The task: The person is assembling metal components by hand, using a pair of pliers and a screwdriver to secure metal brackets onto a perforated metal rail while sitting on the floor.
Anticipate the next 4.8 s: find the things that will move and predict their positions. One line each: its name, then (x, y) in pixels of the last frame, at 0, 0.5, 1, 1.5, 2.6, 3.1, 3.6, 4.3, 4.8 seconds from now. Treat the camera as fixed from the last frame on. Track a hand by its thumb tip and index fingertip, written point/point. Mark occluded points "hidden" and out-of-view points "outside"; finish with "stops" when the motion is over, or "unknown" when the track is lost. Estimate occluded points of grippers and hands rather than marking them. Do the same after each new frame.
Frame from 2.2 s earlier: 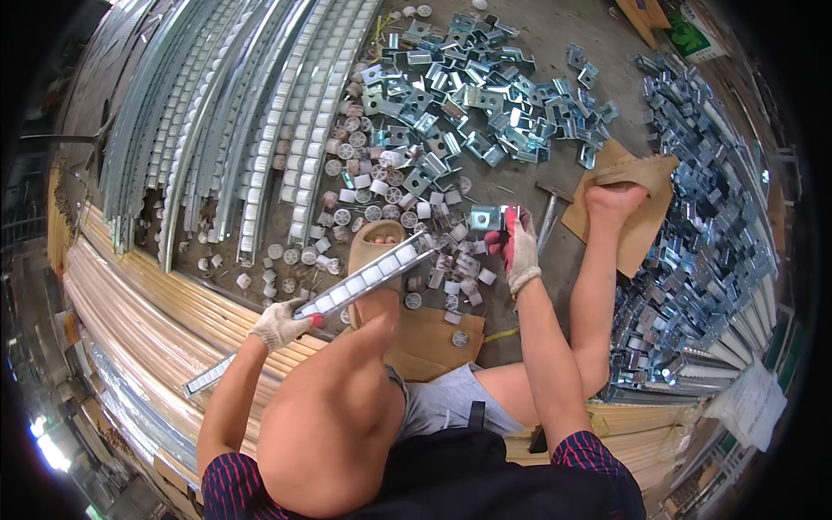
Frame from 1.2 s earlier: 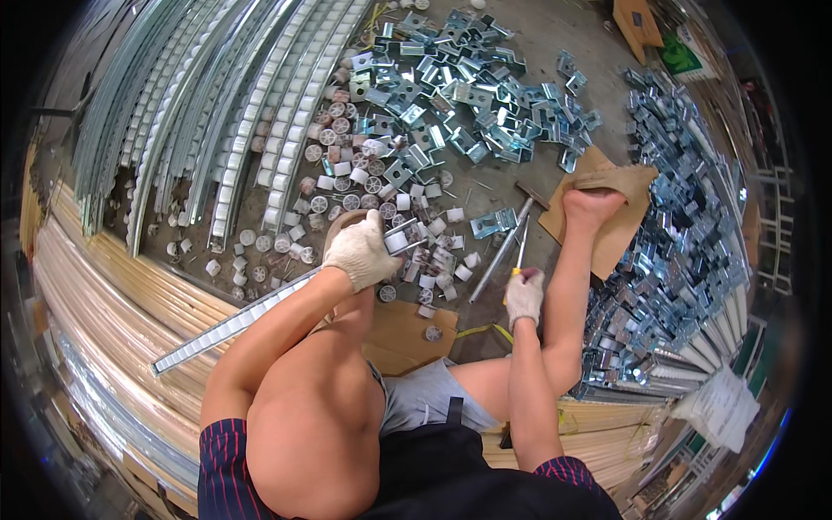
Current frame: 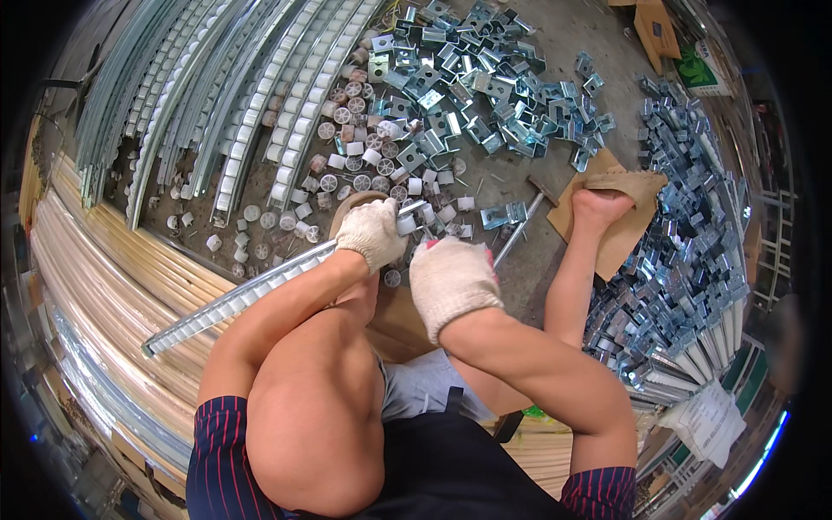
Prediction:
metal roller rail: (279, 276) (300, 261) (293, 267) (299, 262) (298, 275) (303, 275) (315, 284) (321, 284) (279, 293)
yellow-handled screwdriver: (430, 239) (431, 268) (458, 258) (467, 267) (544, 236) stops
metal end bracket: (503, 214) (503, 214) (503, 214) (503, 214) (499, 209) (465, 237) (471, 248) (460, 257) (442, 249)
left hand: (405, 234)/(391, 216) (415, 224)/(411, 212) (413, 231)/(406, 220) (414, 230)/(406, 214) (419, 255)/(408, 230) (427, 270)/(415, 243) (429, 281)/(425, 251) (441, 285)/(440, 248) (448, 280)/(437, 231)
right hand: (433, 272)/(437, 268) (420, 288)/(443, 263) (453, 283)/(466, 246) (462, 297)/(465, 267) (522, 208)/(522, 205) (492, 210)/(487, 215) (490, 220)/(482, 223) (465, 237)/(462, 240) (452, 237)/(448, 228)

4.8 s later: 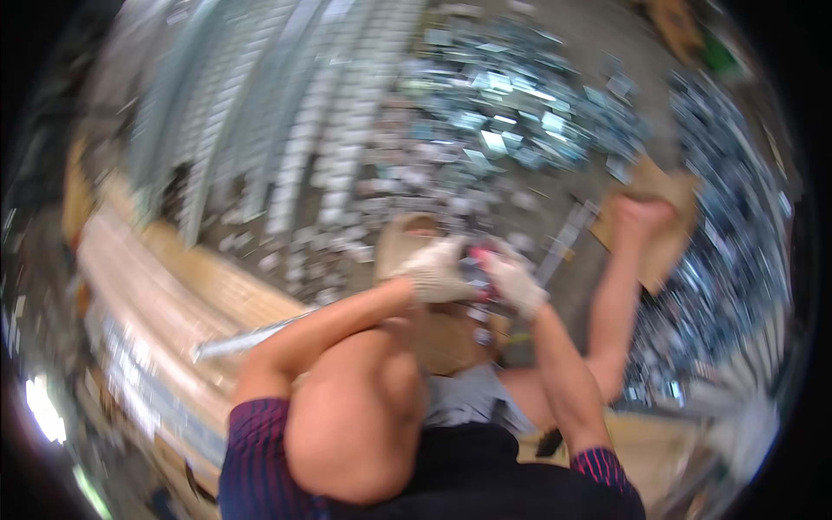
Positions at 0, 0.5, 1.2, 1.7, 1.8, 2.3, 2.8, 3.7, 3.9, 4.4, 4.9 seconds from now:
metal roller rail: (318, 315) (326, 318) (336, 187) (750, 188) (768, 232) (785, 242) hidden hidden hidden hidden hidden
metal roller rail: (309, 110) (309, 110) (309, 110) (309, 110) (309, 110) (309, 110) (309, 110) (317, 72) (308, 123) (360, 286) (373, 262)
metal end bracket: (471, 266) (482, 268) (502, 292) (604, 263) (651, 247) (747, 180) hidden hidden hidden hidden hidden
left hand: (478, 295)/(465, 250) (251, 332)/(262, 341) (283, 124)/(308, 138) (458, 238)/(465, 190) (462, 235)/(469, 191) (427, 221)/(432, 185) (344, 185)/(321, 165) (295, 170)/(274, 167) (280, 243)/(262, 238) (272, 391)/(256, 379) (337, 299)/(322, 263)
right hand: (480, 254)/(476, 245) (490, 250)/(486, 248) (488, 310)/(505, 265) (643, 230)/(638, 223) (705, 224)/(698, 218) (758, 200)/(747, 221) (616, 235)/(609, 235) (557, 253)/(554, 249) (553, 265)/(550, 259) (537, 233)/(534, 227) (519, 212)/(522, 203)

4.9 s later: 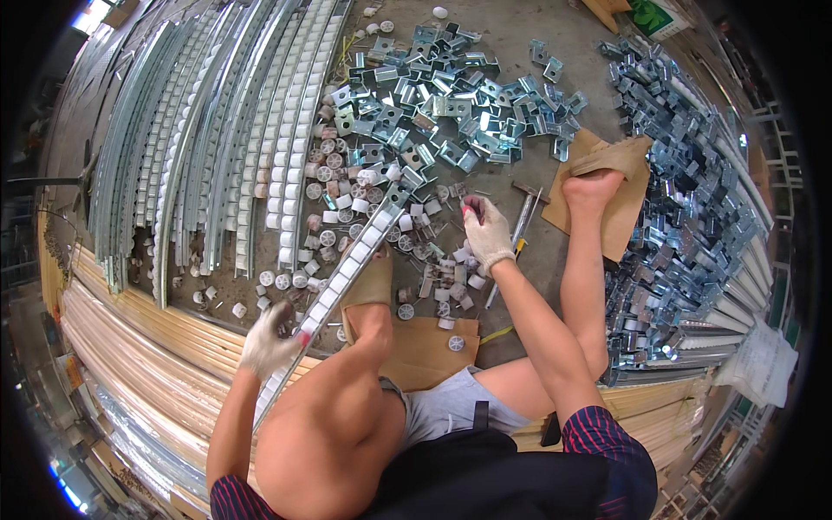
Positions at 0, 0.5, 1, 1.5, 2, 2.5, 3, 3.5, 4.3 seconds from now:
metal roller rail: (331, 294) (316, 305) (295, 331) (327, 329) (340, 323) (349, 323) (358, 319) (350, 321) (334, 336)
metal-handled hammer: (515, 240) (515, 240) (515, 240) (515, 240) (515, 240) (515, 240) (515, 240) (516, 243) (491, 246)
metal end bracket: hidden (445, 108) (459, 202) (424, 258) (422, 265) (416, 274) (419, 272) (409, 249) (410, 258)
left hand: (307, 336)/(287, 305) (408, 251)/(389, 227) (394, 291)/(381, 266) (406, 299)/(392, 273) (404, 307)/(394, 277) (406, 309)/(398, 271) (415, 308)/(404, 274) (404, 289)/(391, 257) (402, 299)/(388, 259)
right hand: (465, 211)/(467, 201) (478, 137)/(452, 109) (476, 213)/(471, 185) (437, 228)/(429, 236) (429, 232)/(422, 243) (425, 235)/(418, 243) (431, 245)/(421, 246) (518, 237)/(527, 236) (508, 269)/(501, 248)

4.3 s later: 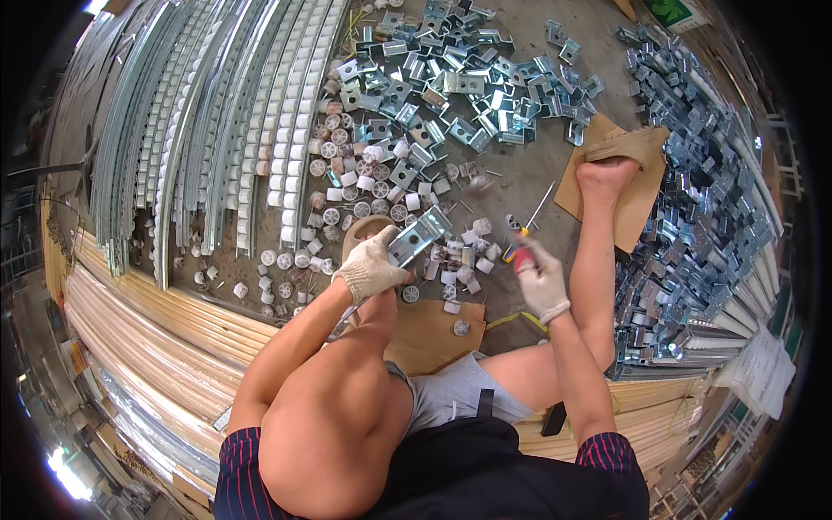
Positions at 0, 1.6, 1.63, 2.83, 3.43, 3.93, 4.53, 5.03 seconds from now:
metal roller rail: (335, 322) (337, 323) (339, 320) (331, 324) (336, 305) (324, 315) (313, 300) (279, 342)
metal-handled hammer: (504, 227) (480, 237) (493, 232) (478, 237) (521, 239) (536, 195) (546, 211) (537, 234)
metal end bracket: (419, 235) (417, 226) (420, 227) (420, 231) (424, 218) (417, 221) (396, 200) (373, 224)
left hand: (409, 278)/(396, 236) (417, 263)/(398, 224) (419, 262)/(400, 224) (416, 269)/(402, 215) (342, 325)/(328, 305) (346, 328)/(336, 307) (316, 308)/(303, 291) (396, 416)/(392, 367)
right hand: (521, 253)/(514, 231) (512, 263)/(500, 237) (518, 258)/(508, 232) (507, 260)/(501, 238) (530, 260)/(527, 231) (533, 230)/(530, 197) (541, 234)/(552, 207) (533, 250)/(549, 230)

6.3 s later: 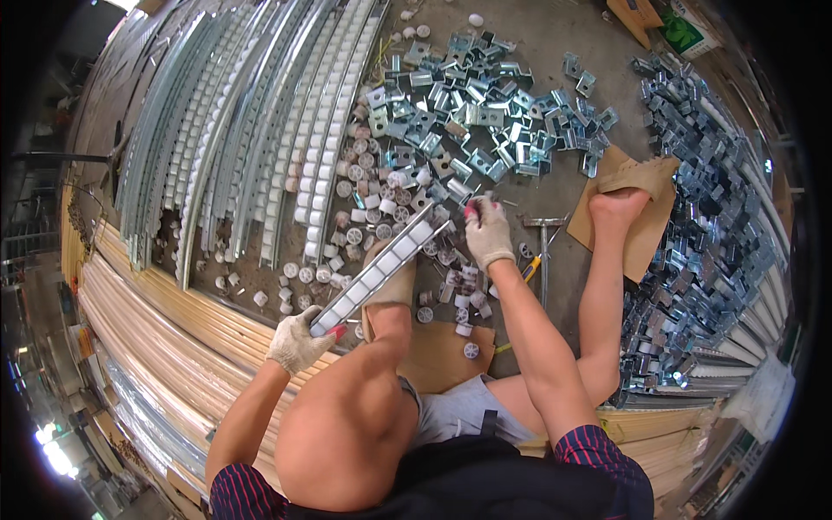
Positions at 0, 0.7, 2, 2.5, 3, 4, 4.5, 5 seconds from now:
metal roller rail: (325, 321) (329, 320) (321, 335) (321, 335) (319, 335) (314, 335) (321, 336) (313, 340)
yellow-handled screwdriver: (539, 256) (536, 258) (463, 298) (438, 283) (419, 308) (492, 276) (550, 252) (561, 245)
metal end bracket: (465, 198) (482, 218) (482, 218) (482, 218) (482, 218) (482, 218) (482, 218) (495, 226)
left hand: (342, 332)/(325, 314) (376, 303)/(367, 270) (429, 271)/(411, 251) (426, 270)/(411, 252) (418, 260)/(411, 252) (417, 270)/(408, 252) (419, 274)/(409, 253) (424, 278)/(409, 258)
right hand: (470, 213)/(471, 205) (524, 275)/(539, 272) (500, 318)/(490, 293) (459, 301)/(463, 291) (411, 320)/(428, 299) (484, 291)/(502, 263) (545, 263)/(560, 247) (491, 239)/(495, 229)

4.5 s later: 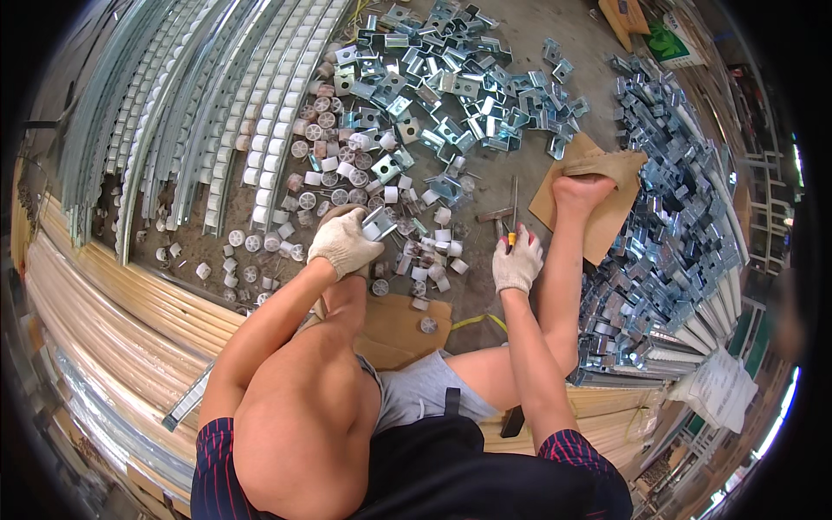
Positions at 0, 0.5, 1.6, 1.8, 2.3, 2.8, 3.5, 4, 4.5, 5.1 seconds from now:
metal roller rail: (270, 312) (263, 316) (280, 316) (280, 315) (305, 312) (306, 310) (285, 316) (294, 316) (296, 315) (271, 310)
metal end bracket: (447, 188) (459, 198) (407, 241) (404, 242) (400, 247) (401, 247) (401, 250) (395, 254) (391, 255) (382, 214)
left hand: (377, 244)/(365, 221) (382, 248)/(365, 226) (391, 282)/(381, 248) (388, 283)/(381, 248) (389, 288)/(387, 240) (389, 285)/(391, 239) (391, 283)/(390, 244) (385, 283)/(385, 244) (388, 281)/(383, 243) (366, 255)/(361, 210)
right hand: (505, 238)/(521, 224) (453, 211)/(458, 201) (413, 215)/(412, 213) (410, 214)/(409, 213) (395, 221)/(397, 210) (404, 223)/(406, 218) (404, 222)/(405, 228) (399, 226)/(400, 230) (396, 223)/(398, 227) (499, 262)/(508, 256)

